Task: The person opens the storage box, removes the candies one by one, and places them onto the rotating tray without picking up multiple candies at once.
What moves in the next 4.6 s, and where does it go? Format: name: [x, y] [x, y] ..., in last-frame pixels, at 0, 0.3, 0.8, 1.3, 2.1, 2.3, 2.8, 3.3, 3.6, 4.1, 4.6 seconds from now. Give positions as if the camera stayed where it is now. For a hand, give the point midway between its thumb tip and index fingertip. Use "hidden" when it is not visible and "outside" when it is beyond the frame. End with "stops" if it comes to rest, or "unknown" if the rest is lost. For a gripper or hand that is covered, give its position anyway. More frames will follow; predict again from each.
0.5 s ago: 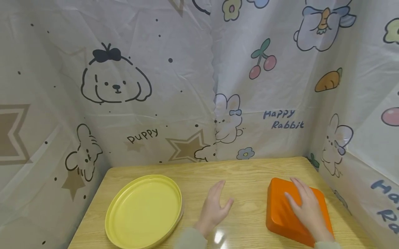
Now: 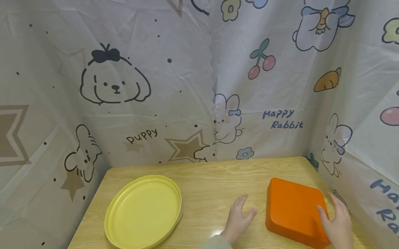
orange square box lid: [298, 208] [298, 208] [298, 208] [298, 208] [295, 207] [291, 206] [275, 203] [257, 201] [249, 200] [235, 203] [226, 204]
orange square storage box: [296, 216] [296, 216] [296, 216] [297, 216] [294, 216] [289, 215] [275, 212] [257, 209] [249, 208] [235, 210] [227, 210]
left hand: [246, 198] [250, 200] [263, 208] [266, 210] [263, 209] [259, 209] [245, 209] [229, 210] [221, 210] [209, 216] [200, 217]
right hand: [316, 196] [324, 207] [320, 217] [319, 218] [316, 218] [312, 217] [296, 211] [277, 206] [269, 204] [255, 205] [246, 205]

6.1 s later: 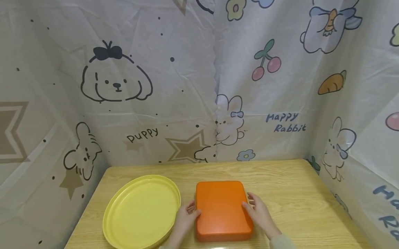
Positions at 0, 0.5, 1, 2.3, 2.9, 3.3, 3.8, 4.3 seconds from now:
orange square box lid: [223, 206] [223, 206] [223, 206] [223, 206] [223, 206] [224, 205] [225, 205] [240, 203]
left hand: [193, 202] [195, 190] [195, 191] [194, 191] [194, 190] [195, 189] [195, 189] [209, 187]
right hand: [239, 194] [237, 190] [237, 191] [237, 191] [238, 191] [238, 190] [240, 191] [254, 189]

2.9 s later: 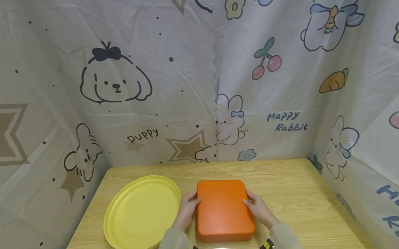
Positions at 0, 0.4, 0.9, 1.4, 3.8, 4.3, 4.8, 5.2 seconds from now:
orange square box lid: [224, 206] [225, 205] [226, 205] [241, 203] [283, 220] stops
left hand: [195, 190] [196, 190] [196, 190] [209, 188] [266, 216] [266, 219] [270, 211] [263, 193]
right hand: [239, 191] [239, 191] [241, 191] [255, 190] [290, 207] [290, 208] [290, 202] [274, 198]

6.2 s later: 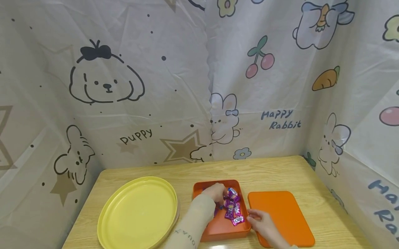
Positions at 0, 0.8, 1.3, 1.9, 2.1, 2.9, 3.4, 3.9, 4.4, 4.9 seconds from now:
purple wrapped candy: hidden [223, 201] [225, 198] [228, 193] [225, 187] [166, 175] [143, 186] [140, 191] stops

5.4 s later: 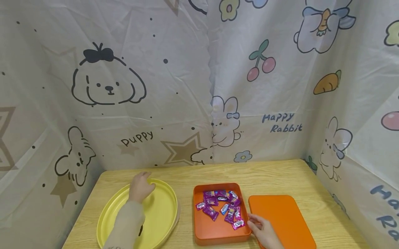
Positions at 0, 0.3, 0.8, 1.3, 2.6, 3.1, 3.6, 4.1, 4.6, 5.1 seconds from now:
purple wrapped candy: [230, 214] [230, 214] [230, 214] [230, 214] hidden hidden hidden [228, 197] [203, 185] [172, 181]
left hand: [150, 177] [173, 169] [206, 176] [225, 196] unknown

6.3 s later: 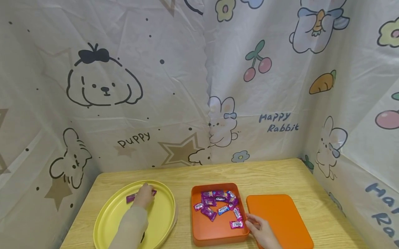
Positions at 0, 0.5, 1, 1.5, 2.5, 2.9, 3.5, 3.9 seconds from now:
left hand: [151, 192] [151, 191] [154, 178] [186, 173] [231, 208] [233, 218] [234, 221] [234, 221]

